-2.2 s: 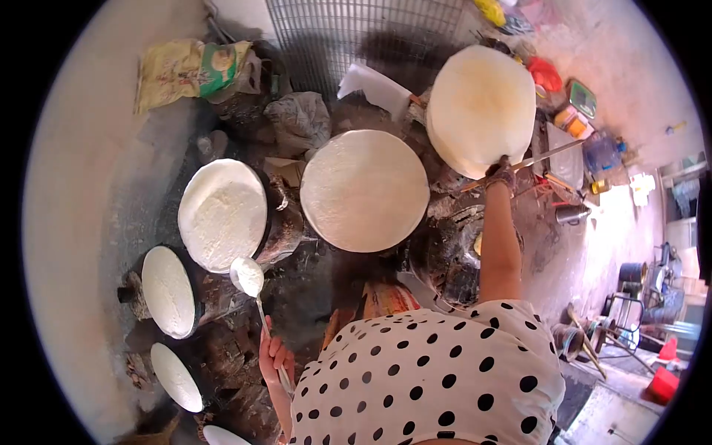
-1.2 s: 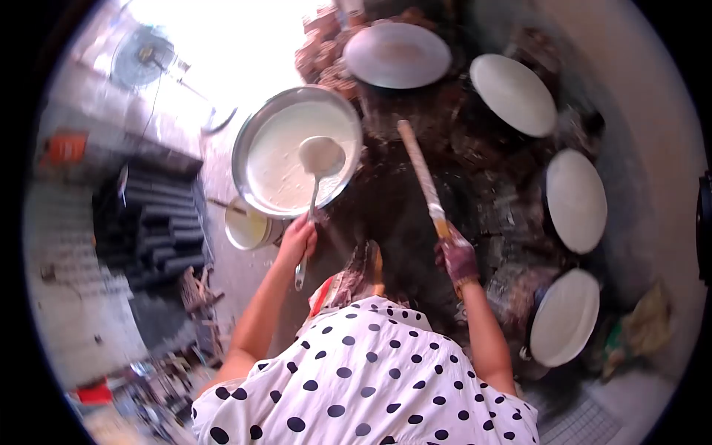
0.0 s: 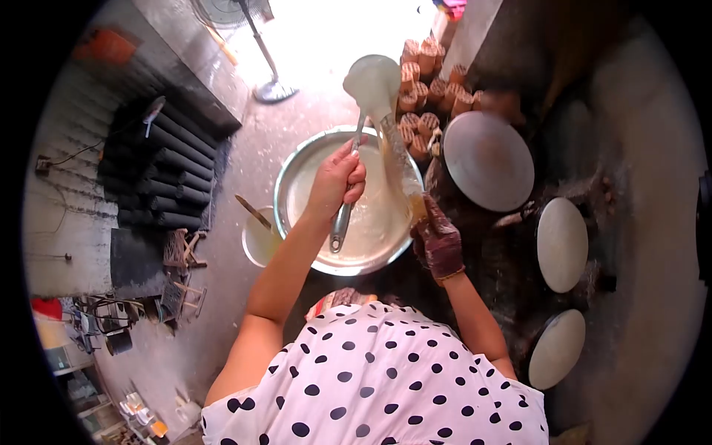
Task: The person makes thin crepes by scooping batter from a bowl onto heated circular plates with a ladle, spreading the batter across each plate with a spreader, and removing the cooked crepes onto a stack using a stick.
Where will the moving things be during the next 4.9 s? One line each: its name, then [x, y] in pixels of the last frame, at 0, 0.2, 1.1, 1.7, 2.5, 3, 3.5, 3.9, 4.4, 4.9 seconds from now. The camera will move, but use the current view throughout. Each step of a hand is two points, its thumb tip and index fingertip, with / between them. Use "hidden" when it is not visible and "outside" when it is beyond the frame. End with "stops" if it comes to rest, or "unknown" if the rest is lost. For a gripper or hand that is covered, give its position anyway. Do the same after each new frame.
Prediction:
metal ladle: [359, 131] [323, 107] [506, 152] [521, 150] [345, 197] [310, 237] [326, 237] [325, 241] [325, 246] [335, 258]
long wooden spreader stick: [403, 169] [420, 153] [545, 212] [548, 194] [522, 183] [526, 164] [518, 163] [511, 164] [521, 149] [496, 157]
left hand: [355, 155]/[368, 140] [314, 145]/[330, 127] [500, 159]/[504, 159] [517, 158]/[519, 161] [349, 219]/[352, 217] [318, 254]/[320, 256] [332, 251]/[333, 252] [330, 253]/[332, 255] [331, 260]/[334, 262] [340, 267]/[343, 269]
right hand: [420, 231]/[424, 200] [439, 220]/[438, 205] [538, 258]/[549, 246] [531, 226]/[540, 219] [514, 200]/[520, 198] [524, 188]/[527, 180] [519, 179]/[520, 174] [515, 178]/[518, 170] [522, 176]/[523, 173] [506, 177]/[507, 168]

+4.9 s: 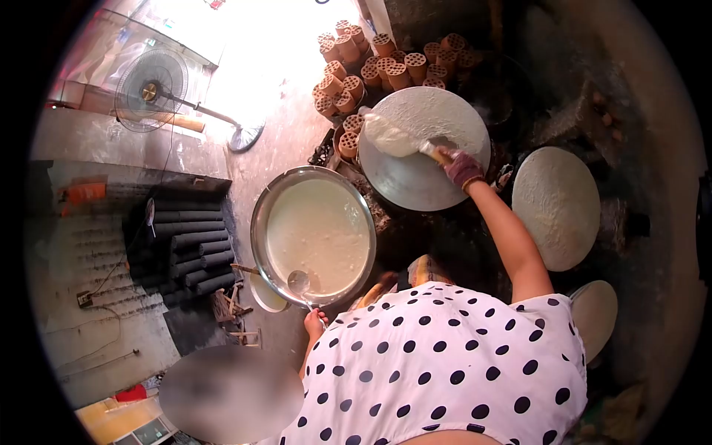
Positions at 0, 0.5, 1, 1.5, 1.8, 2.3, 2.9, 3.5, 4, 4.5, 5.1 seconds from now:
metal ladle: [307, 301] [314, 307] [312, 300] [294, 296] [281, 307] [286, 300] [312, 275] [331, 261] [342, 262] [378, 217] [369, 209]
long wooden spreader stick: [421, 145] [423, 167] [437, 194] [403, 203] [364, 201] [387, 217] [452, 213] [484, 181] [457, 186] [454, 171] [470, 179]
left hand: [313, 307]/[317, 308] [322, 313]/[326, 313] [316, 305]/[321, 305] [298, 307]/[303, 306] [287, 319]/[292, 318] [291, 311]/[296, 310] [317, 289]/[322, 287] [336, 277]/[342, 274] [344, 286]/[347, 272] [372, 243]/[381, 231] [366, 227]/[378, 218]
right hand: [441, 163]/[441, 150] [452, 179]/[445, 165] [477, 216]/[472, 200] [399, 219]/[398, 222] [370, 216]/[367, 221] [390, 236]/[389, 243] [455, 239]/[452, 243] [490, 195]/[485, 203] [462, 205]/[464, 194] [467, 201]/[464, 191] [468, 220]/[471, 211]

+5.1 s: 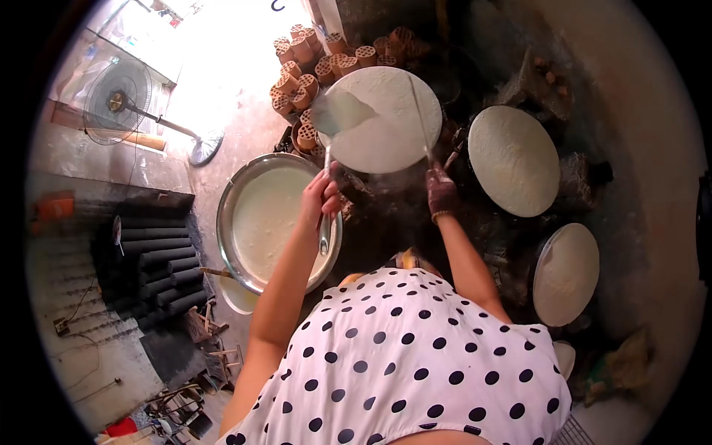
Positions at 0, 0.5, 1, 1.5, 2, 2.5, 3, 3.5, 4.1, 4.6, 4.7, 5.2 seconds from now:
metal ladle: [328, 158] [343, 217] [529, 299] [541, 307] [547, 382] [515, 433] [514, 444] outside [538, 415] [587, 402] [602, 401] [544, 359]
long wooden spreader stick: [424, 133] [403, 186] [557, 304] [540, 356] outside outside outside outside [503, 437] [513, 410] [503, 413] [520, 405]
thin round crepe: [564, 358] [564, 358] [564, 358] [564, 358] [542, 420] outside outside outside stops
left hand: [327, 176]/[338, 167] [336, 230]/[347, 227] [505, 325]/[512, 307] [531, 309]/[533, 308] [541, 384]/[541, 377] [515, 430]/[513, 431] outside/[512, 443] outside [531, 414]/[533, 411] [571, 399]/[582, 399] [585, 399]/[596, 397] [533, 361]/[533, 359]
right hand: [428, 172]/[429, 165] [402, 233]/[405, 220] [535, 338]/[531, 343] [517, 382]/[523, 385] outside outside outside outside [476, 443]/[483, 444] [497, 406]/[500, 406] [488, 408]/[489, 410] [505, 403]/[508, 402]

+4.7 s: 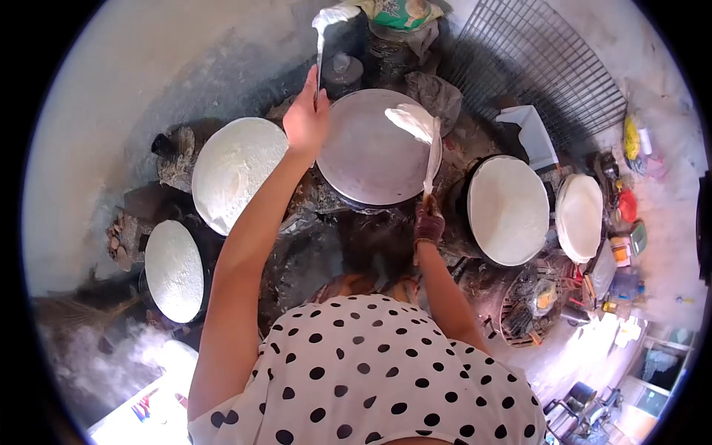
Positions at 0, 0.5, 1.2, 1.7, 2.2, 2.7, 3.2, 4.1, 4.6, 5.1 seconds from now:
metal ladle: [319, 56] [299, 197] [306, 233] [315, 250] [316, 257] [311, 253] [320, 267] [306, 313] [284, 343] [295, 330]
long wooden spreader stick: [431, 172] [412, 153] [389, 128] [380, 133] [378, 138] [392, 129] [380, 147] [341, 191] [344, 212] [377, 224]
left hand: [324, 96]/[317, 73] [299, 219]/[306, 210] [314, 258]/[317, 247] [327, 275]/[326, 262] [329, 280]/[328, 267] [323, 279]/[322, 265] [333, 288]/[331, 276] [316, 334]/[318, 321] [295, 362]/[298, 350] [303, 350]/[306, 337]
right hand: [423, 201]/[430, 193] [410, 181]/[412, 174] [407, 156]/[408, 150] [397, 155]/[396, 151] [408, 156]/[402, 147] [415, 139]/[409, 133] [413, 152]/[407, 142] [350, 213]/[350, 227] [353, 229]/[353, 236] [387, 230]/[388, 239]

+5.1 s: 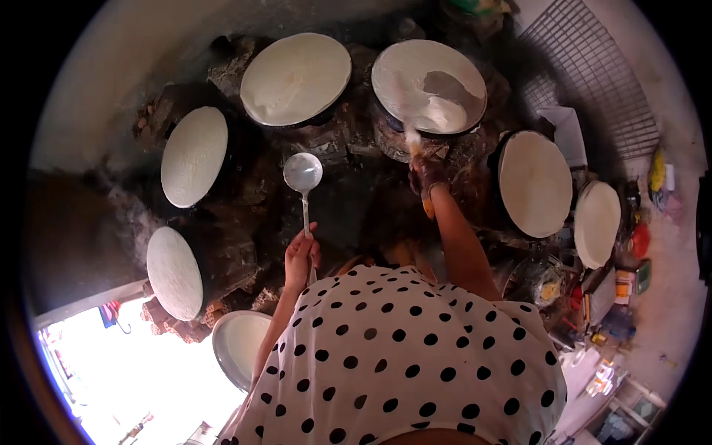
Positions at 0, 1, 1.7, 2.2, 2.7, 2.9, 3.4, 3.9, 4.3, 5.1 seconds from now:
metal ladle: [306, 211] [359, 162] [353, 169] [394, 119] [412, 100] [420, 110] [398, 170] [411, 202] [446, 211] [514, 237]
long wooden spreader stick: [415, 145] [469, 98] [467, 114] [448, 120] [466, 113] [431, 123] [420, 184] [512, 118] [611, 165] [606, 275]
thin round crepe: [535, 184] [535, 184] [535, 184] [535, 184] [535, 184] [535, 184] [535, 184] [537, 185] [566, 193] [594, 222]
left hand: [307, 236]/[314, 225] [361, 189]/[365, 180] [353, 195]/[358, 187] [396, 129]/[396, 138] [414, 112]/[422, 115] [415, 122]/[420, 120] [387, 185]/[401, 178] [404, 228]/[411, 219] [439, 233]/[442, 224] [509, 256]/[508, 250]
right hand: [423, 153]/[421, 162] [467, 130]/[471, 122] [461, 129]/[460, 127] [465, 153]/[467, 143] [468, 139]/[468, 129] [450, 136]/[448, 131] [456, 199]/[461, 179] [515, 157]/[528, 147] [596, 181]/[603, 173] [594, 263]/[589, 265]

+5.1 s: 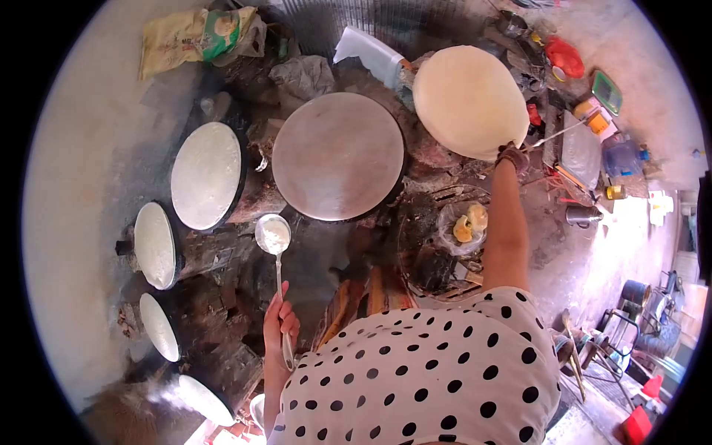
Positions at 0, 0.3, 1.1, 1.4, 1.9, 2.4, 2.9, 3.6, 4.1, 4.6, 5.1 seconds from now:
metal ladle: [278, 271] [244, 298] [284, 403] [299, 434] [309, 418] outside outside [217, 340] [315, 191] [339, 143] [199, 150]
long wooden spreader stick: [542, 141] [452, 144] [247, 210] [249, 370] [281, 416] [275, 437] outside [262, 307] [398, 214] [404, 209] [378, 175]
left hand: [277, 297]/[285, 285] [252, 328]/[256, 310] [291, 412]/[284, 405] [309, 436]/[305, 430] [316, 419]/[316, 416] outside outside [223, 354]/[224, 344] [311, 202]/[322, 197] [330, 158]/[337, 144] [203, 185]/[201, 163]
right hand: [513, 142]/[510, 149] [451, 180]/[458, 179] [260, 243]/[272, 246] [270, 369]/[274, 365] [282, 410]/[280, 411] [278, 434]/[273, 431] [248, 439]/[247, 436] [303, 328]/[296, 318] [419, 265]/[420, 246] [389, 246]/[400, 231] [358, 204]/[370, 194]

